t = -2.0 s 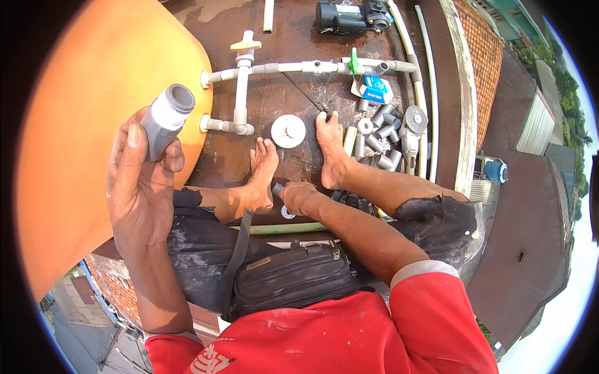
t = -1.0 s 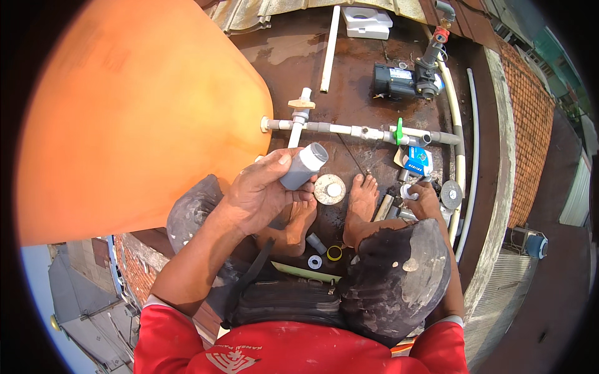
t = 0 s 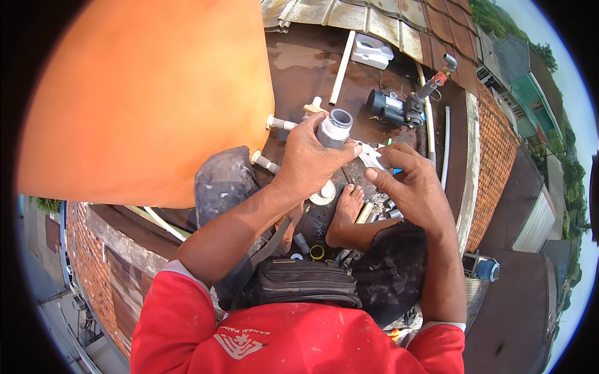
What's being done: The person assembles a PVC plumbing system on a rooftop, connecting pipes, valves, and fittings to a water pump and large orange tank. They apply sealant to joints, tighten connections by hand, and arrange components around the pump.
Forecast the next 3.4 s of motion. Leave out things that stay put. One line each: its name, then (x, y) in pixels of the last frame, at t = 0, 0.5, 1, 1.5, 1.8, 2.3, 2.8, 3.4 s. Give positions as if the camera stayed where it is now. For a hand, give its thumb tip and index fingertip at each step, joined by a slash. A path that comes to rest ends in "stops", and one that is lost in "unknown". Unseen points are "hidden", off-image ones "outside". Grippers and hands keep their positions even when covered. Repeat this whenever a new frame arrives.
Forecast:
gray threaded PVC adapter: (334, 129) (356, 159) (362, 143) (359, 149) (373, 171) (348, 137) (360, 163) (331, 143)
white thread seal tape roll: (372, 157) (391, 135) (405, 151) (392, 147) (402, 127) (374, 164) (387, 130) (340, 175)
left hand: (358, 146)/(346, 134) (344, 138)/(362, 143) (342, 129)/(367, 124) (369, 153)/(371, 136) (375, 183)/(381, 162) (355, 149)/(356, 118) (353, 179)/(366, 149) (329, 155)/(337, 129)
right hand: (370, 173)/(382, 170) (394, 136)/(405, 155) (385, 144)/(399, 158) (400, 159)/(381, 149) (424, 126)/(392, 120) (371, 183)/(371, 175) (405, 123)/(382, 120) (334, 194)/(333, 182)

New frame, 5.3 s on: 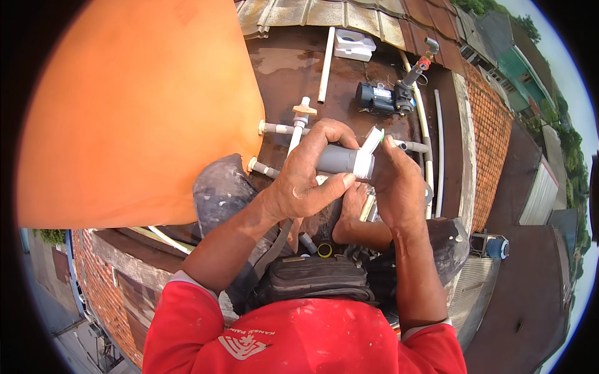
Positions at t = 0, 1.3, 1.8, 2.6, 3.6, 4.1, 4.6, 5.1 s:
gray threaded PVC adapter: (345, 161) (346, 154) (354, 163) (347, 153) (348, 161) (345, 152) (342, 148) (343, 156)
white thread seal tape roll: (373, 141) (363, 173) (378, 130) hidden (383, 136) (373, 187) (352, 181) (371, 131)
left hand: (342, 178)/(352, 147) (345, 173)/(350, 140) (347, 179)/(357, 146) (347, 169)/(351, 137) (343, 175)/(353, 145) (341, 168)/(348, 137) (339, 164)/(345, 133) (341, 170)/(349, 141)
right hand: (383, 147)/(364, 143) (369, 165)/(355, 164) (400, 123)/(374, 122) (373, 164)/(358, 161) (398, 134)/(377, 129) (370, 197)/(359, 183) (357, 191)/(348, 186) (389, 132)/(364, 133)

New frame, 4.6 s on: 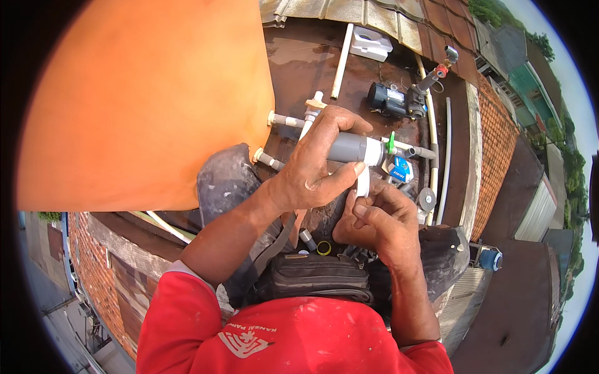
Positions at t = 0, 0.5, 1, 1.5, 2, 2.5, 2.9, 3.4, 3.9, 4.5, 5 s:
gray threaded PVC adapter: (356, 149) (357, 158) (362, 164) (356, 152) (353, 154) (361, 161) (357, 152) (355, 151) (354, 155) (355, 152) (361, 161)
white thread seal tape roll: (363, 183) (387, 134) (412, 132) (374, 203) (376, 140) (394, 129) (380, 197) (363, 183) (378, 138) (379, 139) (399, 127)
left hand: (351, 165)/(361, 133) (353, 171)/(365, 142) (354, 179)/(372, 150) (353, 167)/(366, 142) (351, 170)/(364, 143) (357, 178)/(370, 148) (354, 170)/(364, 139) (351, 168)/(359, 136) (353, 173)/(361, 137) (351, 169)/(360, 137) (356, 178)/(368, 144)
right hand: (368, 194)/(358, 188) (406, 136)/(379, 135) (430, 138)/(403, 125) (368, 221)/(361, 210) (388, 155)/(366, 153) (415, 130)/(389, 126) (375, 211)/(369, 199) (364, 194)/(354, 188) (391, 143)/(370, 147) (389, 155)/(372, 150) (410, 123)/(388, 125)

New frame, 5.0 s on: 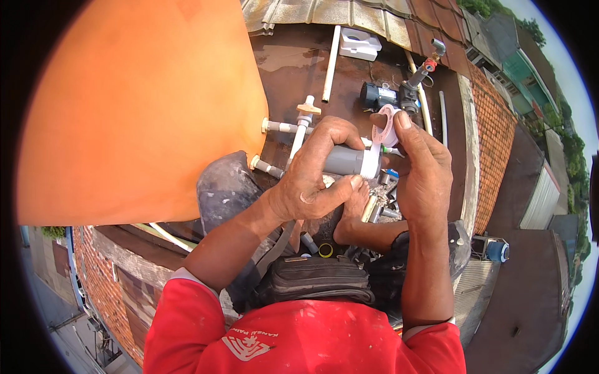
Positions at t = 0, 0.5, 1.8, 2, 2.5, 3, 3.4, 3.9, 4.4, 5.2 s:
gray threaded PVC adapter: (352, 162) (377, 141) (356, 164) (373, 166) (409, 127) (406, 120) stops
white thread seal tape roll: (387, 126) (385, 142) (375, 215) (383, 208) stops
left hand: (348, 179)/(357, 145) (371, 155)/(378, 119) (365, 163)/(360, 156) (381, 160)/(375, 156) (416, 120)/(412, 123) (403, 111)/(407, 99) (400, 117)/(415, 110) (399, 115)/(416, 114) stops
right hand: (397, 122)/(377, 125) (385, 157)/(387, 154) (374, 223)/(377, 218) (382, 195)/(388, 190) (408, 130)/(411, 133) (406, 123)/(408, 128) (415, 123)/(403, 125) stops

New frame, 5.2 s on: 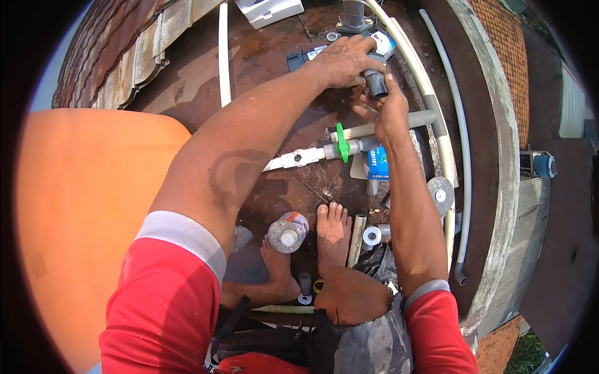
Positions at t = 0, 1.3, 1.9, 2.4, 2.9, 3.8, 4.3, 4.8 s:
left hand: (362, 81)/(385, 70) (332, 86)/(334, 42) (334, 87)/(334, 43) (337, 93)/(338, 48) (334, 95)/(333, 48) unknown
right hand: (393, 77)/(371, 85) (367, 74)/(367, 86) (364, 89)/(382, 90) (365, 93)/(372, 96) (360, 101)/(376, 101) (364, 94)/(368, 97) (363, 98)/(378, 98) (360, 98)/(365, 97)

